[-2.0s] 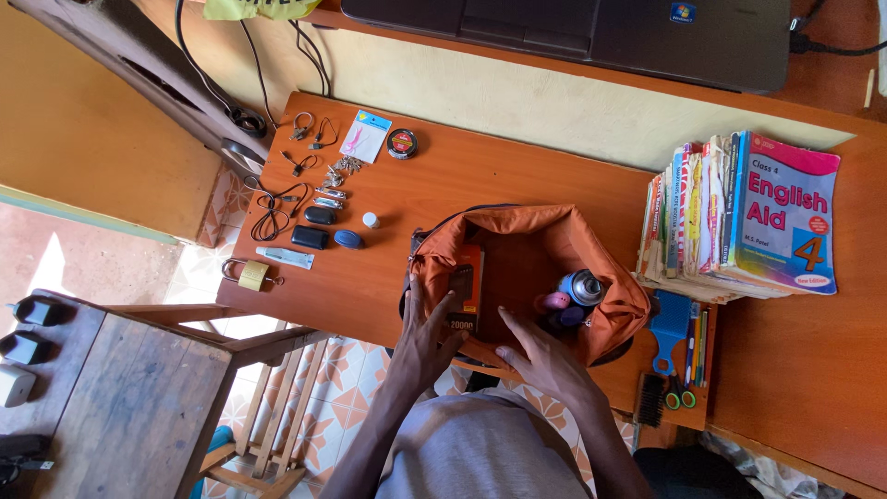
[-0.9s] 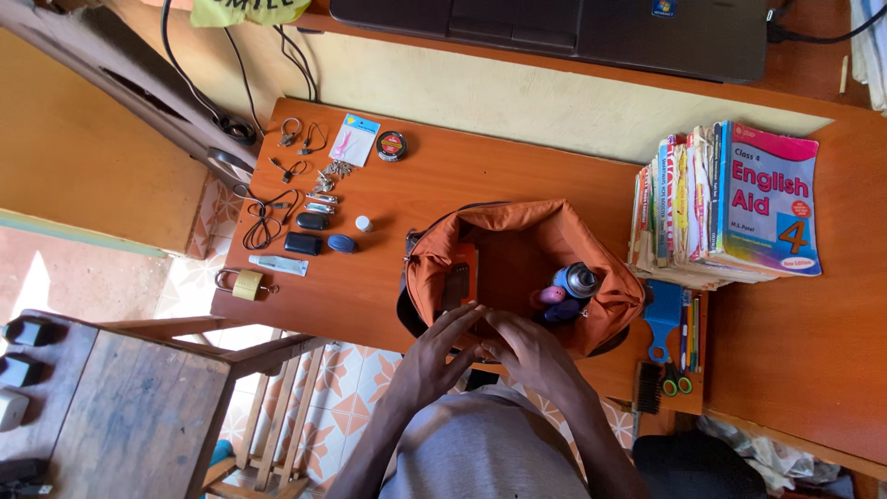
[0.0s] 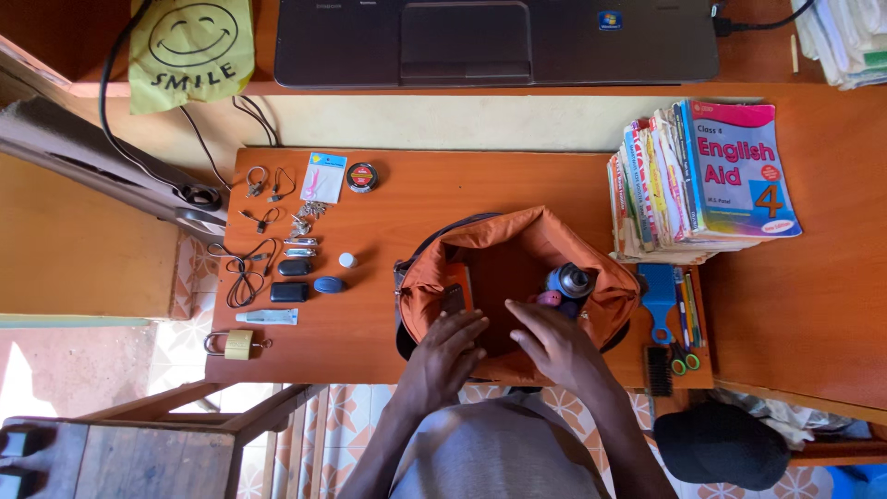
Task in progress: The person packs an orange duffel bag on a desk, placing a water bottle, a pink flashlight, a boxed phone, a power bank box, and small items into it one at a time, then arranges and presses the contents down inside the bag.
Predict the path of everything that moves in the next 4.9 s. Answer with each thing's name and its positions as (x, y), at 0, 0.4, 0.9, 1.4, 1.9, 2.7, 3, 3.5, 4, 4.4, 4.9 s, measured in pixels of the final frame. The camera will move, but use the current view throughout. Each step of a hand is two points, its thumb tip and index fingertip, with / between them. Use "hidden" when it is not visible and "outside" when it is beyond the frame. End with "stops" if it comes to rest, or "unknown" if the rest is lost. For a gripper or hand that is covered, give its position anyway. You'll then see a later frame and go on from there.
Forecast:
orange duffel bag: (513, 291) (511, 290) (519, 292) (536, 301) (559, 315) stops
orange and black power bank box: (456, 288) (456, 288) (456, 288) (456, 288) (456, 288) (500, 321) (502, 320) (501, 323) (506, 316) stops
left hand: (481, 354)/(482, 318) (438, 317)/(443, 290) (442, 311)/(446, 290) (443, 326)/(456, 289) (479, 338)/(487, 301) (529, 258)/(502, 247) (531, 254)/(503, 237) (530, 281)/(503, 253) (626, 370)/(613, 325) (672, 374)/(661, 342) (734, 377)/(725, 350)
right hand: (516, 335)/(513, 302) (587, 305)/(589, 283) (597, 309)/(597, 276) (622, 325)/(630, 292) (641, 339)/(648, 302) (546, 356)/(541, 318) (545, 369)/(539, 333) (565, 377)/(561, 341) (683, 345)/(680, 324) (735, 329)/(730, 319) (715, 320)/(713, 316)

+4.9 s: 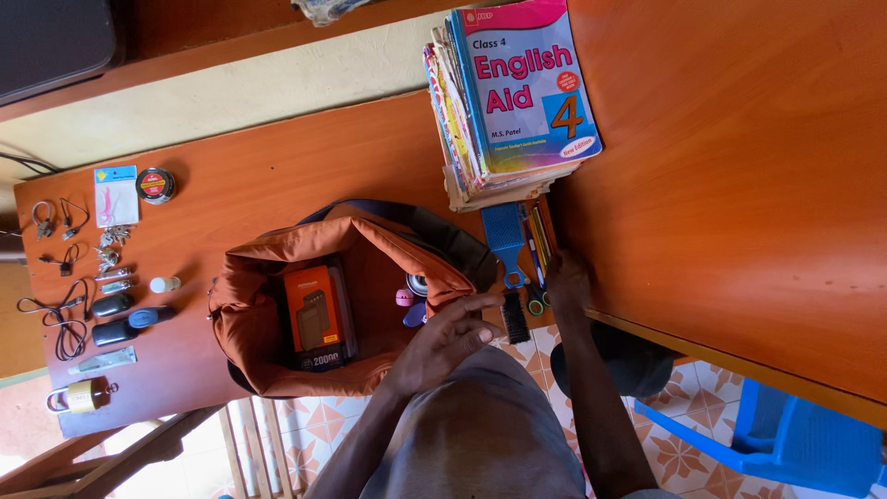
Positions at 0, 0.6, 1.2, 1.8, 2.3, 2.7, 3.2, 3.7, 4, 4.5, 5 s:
red pencil: (549, 233) (543, 239) (562, 226) (336, 251) (290, 236) (265, 241) hidden hidden hidden hidden hidden
left hand: (489, 334)/(498, 301) (463, 329)/(473, 294) (396, 321)/(409, 292) (291, 319)/(298, 284) (247, 319)/(255, 288) (242, 323)/(254, 291) (234, 331)/(251, 300) (240, 333)/(254, 301) (244, 331)/(257, 300) (253, 331)/(269, 301) (257, 328)/(273, 298)
right hand: (551, 246)/(555, 241) (545, 251)/(550, 252) (535, 242)/(534, 234) (316, 267)/(313, 260) (274, 248)/(277, 235) (262, 247)/(260, 235) (243, 249)/(252, 238) (252, 251)/(259, 240) (254, 261)/(246, 229) (253, 279)/(240, 231) (269, 292)/(250, 240)

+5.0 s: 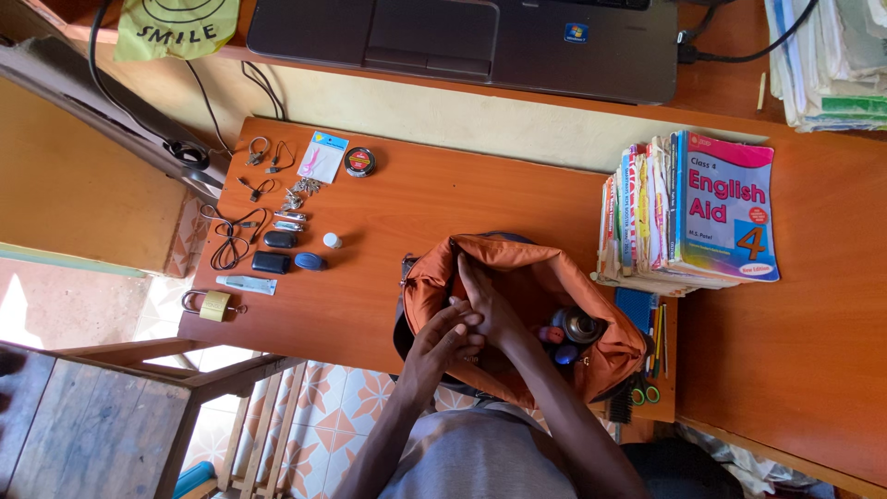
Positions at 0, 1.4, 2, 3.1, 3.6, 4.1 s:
white pen with black tip: (663, 337) (663, 337) (666, 338) (592, 299) (511, 269) (478, 246)
left hand: (460, 325)/(472, 304) (633, 376)/(637, 352) (665, 394)/(667, 366) (530, 340)/(537, 313) (474, 317)/(480, 297) (466, 310)/(474, 290)
right hand: (450, 297)/(461, 250) (679, 350)/(683, 339) (669, 350)/(672, 352) (577, 305)/(571, 298) (503, 276)/(505, 268) (468, 250)/(471, 241)

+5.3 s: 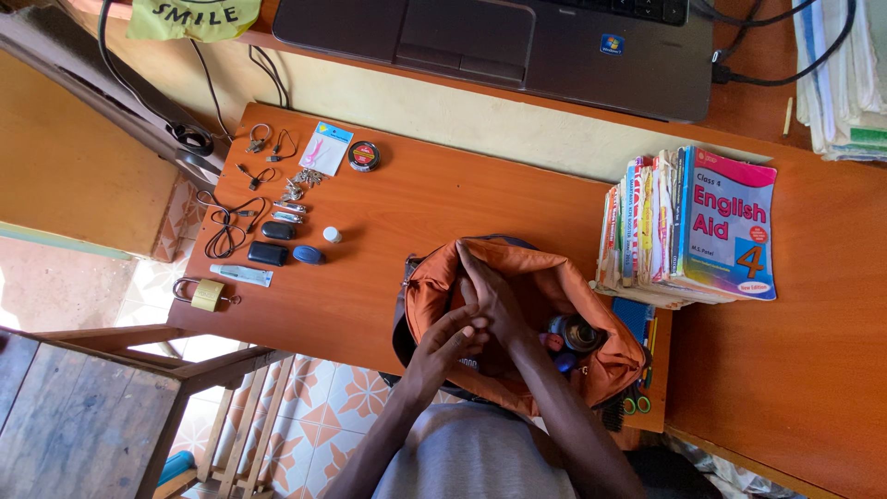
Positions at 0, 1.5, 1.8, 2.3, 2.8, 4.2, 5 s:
left hand: (469, 330)/(479, 309) (469, 331)/(479, 312) (468, 331)/(481, 314) (468, 334)/(481, 317) (471, 336)/(481, 319) (644, 420)/(644, 387) (641, 416)/(640, 386)
right hand: (464, 283)/(462, 242) (461, 259)/(459, 245) (457, 281)/(455, 253) (455, 301)/(454, 265) (475, 326)/(467, 282) (666, 379)/(668, 369) (651, 377)/(656, 378)

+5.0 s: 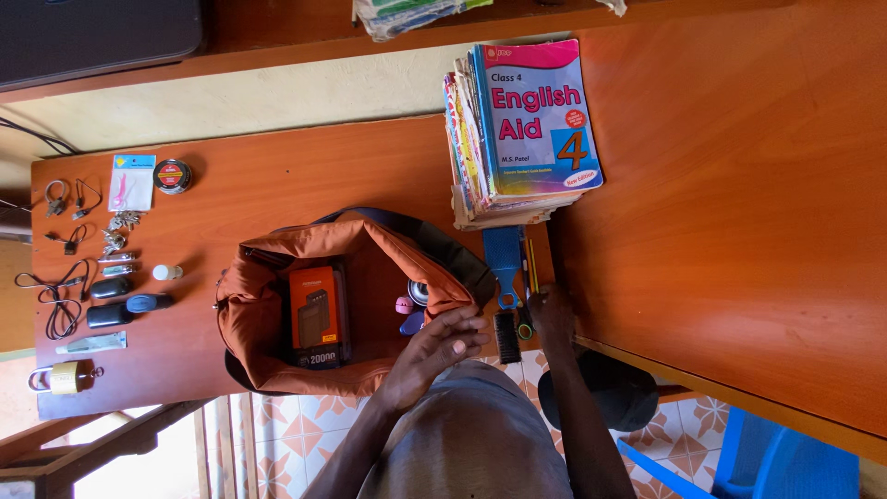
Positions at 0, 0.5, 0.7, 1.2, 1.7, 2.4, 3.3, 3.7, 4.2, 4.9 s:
yellow-green striped pencil: (532, 268) (555, 256) (534, 258) (366, 256) (314, 249) hidden hidden hidden hidden hidden
left hand: (462, 343)/(472, 310) (423, 338)/(438, 301) (403, 340)/(419, 303) (315, 330)/(333, 295) (276, 324)/(291, 292) (256, 329)/(275, 298) (278, 325)/(296, 295) (310, 326)/(325, 294) (341, 326)/(356, 294) (405, 332)/(420, 297)
right hand: (530, 287)/(539, 286) (531, 290)/(540, 279) (504, 281)/(512, 265) (343, 283)/(346, 274) (296, 262)/(297, 250) (269, 239)/(268, 221) (315, 293)/(309, 273) (348, 301)/(340, 288) (385, 303)/(375, 291) (475, 291)/(468, 276)

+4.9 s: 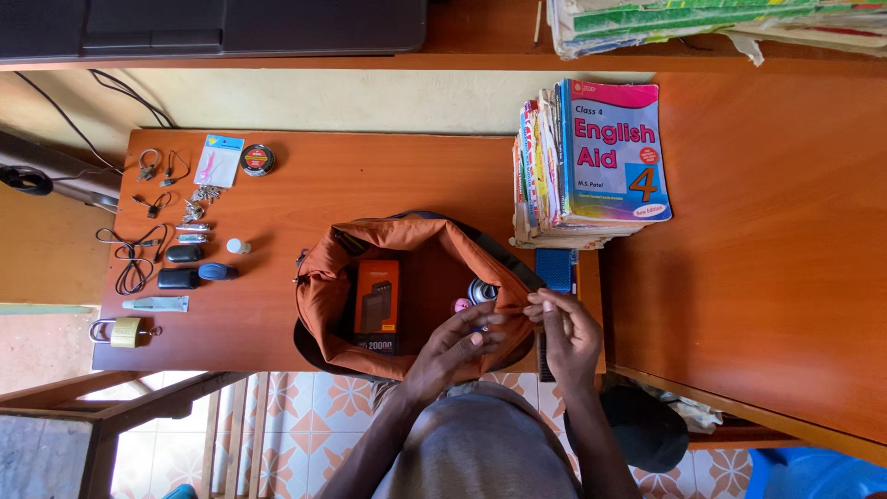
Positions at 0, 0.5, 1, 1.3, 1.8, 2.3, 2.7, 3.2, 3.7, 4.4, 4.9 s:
orange pen: (573, 302) (573, 302) (573, 302) (578, 296) (593, 287) (500, 266) (384, 286) (387, 285) (380, 237) hidden hidden
left hand: (478, 335)/(490, 305) (519, 354)/(525, 320) (542, 371)/(543, 335) (539, 369)/(542, 331) (519, 355)/(524, 320) (461, 332)/(469, 300) (385, 304)/(393, 289) (376, 309)/(373, 281) (368, 308)/(372, 280) (358, 311)/(371, 285) (368, 314)/(379, 285)
right hand: (546, 306)/(541, 291) (608, 300)/(610, 290) (585, 304)/(586, 303) (577, 300)/(584, 304) (584, 316)/(587, 314) (497, 313)/(507, 294) (405, 324)/(392, 294) (359, 299)/(357, 282) (368, 241)/(367, 226) (361, 245)/(361, 225) (394, 291)/(390, 274)

